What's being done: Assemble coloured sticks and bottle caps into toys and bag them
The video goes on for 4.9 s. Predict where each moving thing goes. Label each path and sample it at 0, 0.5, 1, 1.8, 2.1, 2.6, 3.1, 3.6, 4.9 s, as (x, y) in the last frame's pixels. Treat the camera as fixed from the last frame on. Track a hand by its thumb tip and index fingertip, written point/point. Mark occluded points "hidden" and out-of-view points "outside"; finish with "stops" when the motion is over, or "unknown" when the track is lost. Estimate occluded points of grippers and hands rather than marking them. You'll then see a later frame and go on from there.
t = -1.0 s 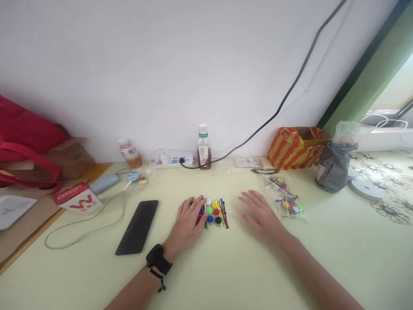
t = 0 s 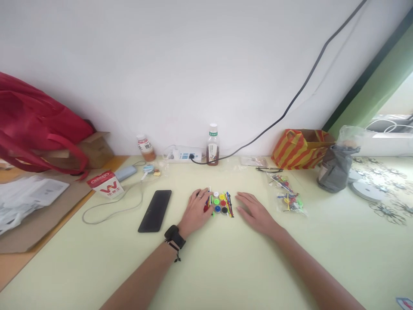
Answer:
black plastic stick: (232, 206) (232, 206) (232, 206) (238, 208) (243, 202) (246, 229) (256, 231) (259, 237) (241, 237)
black cap: (225, 210) (225, 210) (225, 210) (225, 210) (226, 211) (226, 234) (223, 240) (220, 240) (223, 229)
left hand: (212, 205)/(215, 195) (209, 204)/(216, 192) (208, 202)/(214, 193) (215, 205)/(217, 193) (222, 218)/(230, 211) (225, 239)/(229, 237) (222, 247)/(226, 243) (221, 246)/(226, 238) (230, 243)/(229, 227)
right hand: (240, 209)/(235, 198) (240, 210)/(234, 196) (239, 213)/(231, 205) (245, 207)/(239, 208) (250, 207)/(244, 208) (251, 232)/(247, 237) (260, 238)/(257, 243) (265, 237)/(263, 240) (258, 237)/(249, 235)

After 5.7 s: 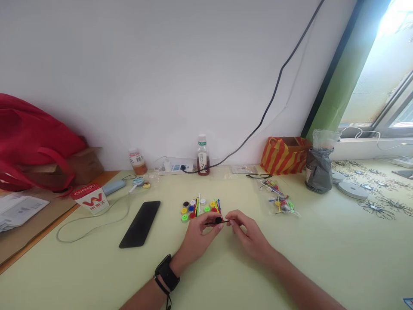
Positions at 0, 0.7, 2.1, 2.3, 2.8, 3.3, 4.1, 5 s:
black plastic stick: (221, 222) (219, 231) (227, 233) (228, 224) (250, 209) stops
black cap: (219, 220) (221, 228) (225, 229) (228, 225) (249, 210) stops
blue plastic stick: (219, 206) (219, 206) (219, 206) (219, 206) (219, 206) (219, 206) (229, 216) (230, 226)
blue cap: hidden hidden hidden hidden (209, 218) (220, 230) stops
left hand: (223, 225)/(223, 219) (225, 233)/(223, 230) (229, 238)/(221, 233) (223, 230)/(219, 226) (210, 223)/(212, 219) (221, 235)/(226, 229) (227, 234)/(231, 231) (225, 234)/(229, 231)
right hand: (232, 221)/(225, 221) (232, 222)/(227, 220) (227, 232)/(228, 233) (230, 226)/(230, 227) (255, 209)/(252, 209) (230, 232)/(223, 224) (233, 216)/(229, 216) (237, 224)/(231, 229)

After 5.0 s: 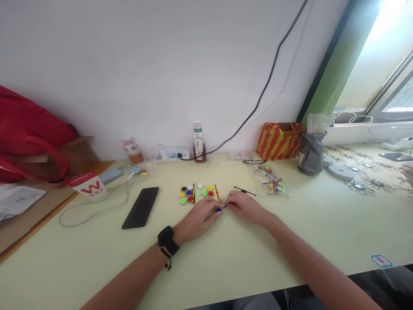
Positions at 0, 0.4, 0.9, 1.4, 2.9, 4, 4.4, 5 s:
blue plastic stick: (225, 207) (226, 206) (229, 199) (227, 205) (213, 207) (213, 208) (216, 209) (223, 208)
blue cap: (219, 209) (211, 203) (211, 198) (215, 202) (215, 205) (216, 206) (217, 207) (221, 207)
left hand: (221, 214)/(224, 211) (217, 206)/(213, 202) (217, 206)/(214, 196) (221, 211)/(220, 199) (219, 210)/(222, 202) stops
right hand: (232, 205)/(227, 210) (233, 206)/(231, 209) (226, 201)/(227, 204) (224, 201)/(226, 208) (221, 208)/(221, 210) (222, 206)/(222, 205) (222, 204)/(221, 204) (227, 196)/(224, 190)

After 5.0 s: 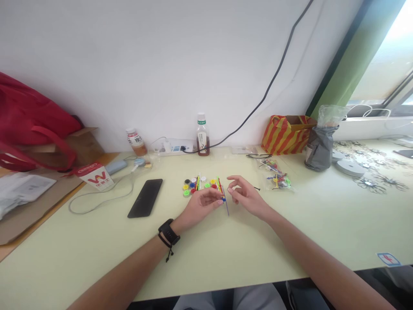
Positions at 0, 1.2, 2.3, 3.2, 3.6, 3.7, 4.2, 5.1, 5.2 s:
blue plastic stick: (226, 201) (223, 196) (245, 182) stops
blue cap: (224, 200) (224, 197) (248, 181) stops
red plastic stick: (221, 186) (221, 186) (222, 189) (227, 191) (231, 183) (233, 182) (230, 188) (220, 203) (221, 198)
red cap: hidden hidden (215, 194) (221, 208) (221, 207) (220, 204) (216, 197) (219, 198) (219, 199)
left hand: (223, 203)/(223, 198) (222, 203)/(221, 195) (214, 198)/(222, 193) (224, 214)/(226, 210) (224, 211)/(225, 208) (223, 209)/(223, 205) (222, 204)/(220, 198) (220, 198)/(223, 198) (222, 201)/(224, 198)
right hand: (230, 190)/(228, 183) (226, 199)/(226, 200) (228, 198)/(217, 191) (231, 191)/(227, 192) (233, 181)/(232, 184) (234, 181)/(234, 185) (232, 187)/(230, 197) (228, 195)/(227, 197) (228, 194)/(227, 197)

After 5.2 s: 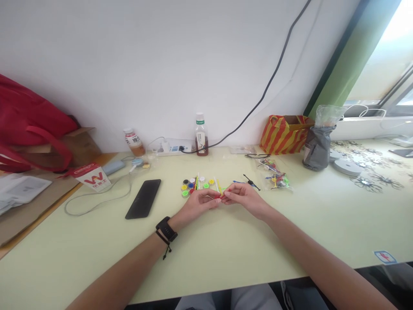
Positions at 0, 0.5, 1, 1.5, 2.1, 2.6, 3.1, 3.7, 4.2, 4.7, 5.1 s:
red plastic stick: (220, 198) (221, 199) (222, 199) (228, 203) (244, 181) stops
red cap: (218, 199) (219, 200) (219, 200) (225, 204) hidden hidden (246, 182) stops
green plastic stick: (223, 189) (223, 189) (223, 189) (223, 189) (223, 189) (227, 190) (232, 194) (234, 208) (228, 208) (227, 197) hidden
green cap: (206, 185) (206, 185) (206, 185) (206, 185) (206, 185) (210, 193) (220, 206) (215, 198) (212, 192) (216, 193) (217, 194)
left hand: (221, 201)/(222, 198) (222, 205)/(223, 202) (222, 204)/(222, 199) (219, 198)/(220, 196) (205, 192)/(208, 184) (209, 198)/(215, 193) (222, 212)/(229, 205) (218, 202)/(220, 196) (215, 198)/(215, 189) (217, 197)/(220, 191) (215, 196)/(220, 193)
right hand: (226, 194)/(226, 197) (224, 198)/(224, 198) (226, 197)/(225, 198) (229, 207)/(227, 207) (248, 184)/(242, 180) (230, 196)/(223, 193) (232, 198)/(229, 200) (237, 203)/(236, 204) (231, 211)/(232, 212) (225, 203)/(224, 201) (232, 187)/(230, 184)

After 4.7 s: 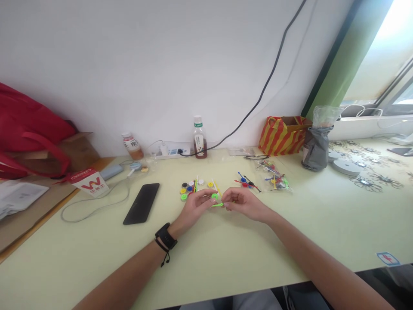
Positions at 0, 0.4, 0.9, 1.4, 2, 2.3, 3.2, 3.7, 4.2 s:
green plastic stick: (221, 205) (230, 188) (228, 190) (222, 197) (216, 201) (216, 205) (220, 203) (220, 203) (221, 207)
green cap: (215, 196) (216, 198) (215, 203) (217, 200) (218, 201) (218, 202) (219, 205) (219, 204) (222, 203)
left hand: (217, 201)/(219, 194) (215, 199)/(220, 196) (216, 200)/(214, 203) (219, 206)/(220, 197) (222, 206)/(223, 202) (223, 208)/(224, 201) (221, 209)/(223, 203) (223, 211)/(224, 207) (222, 207)/(223, 200)
right hand: (224, 206)/(223, 204) (231, 190)/(229, 187) (229, 192)/(227, 189) (227, 201)/(227, 192) (224, 205)/(225, 201) (226, 204)/(225, 201) (224, 201)/(222, 202) (224, 202)/(222, 198) (227, 196)/(225, 188)

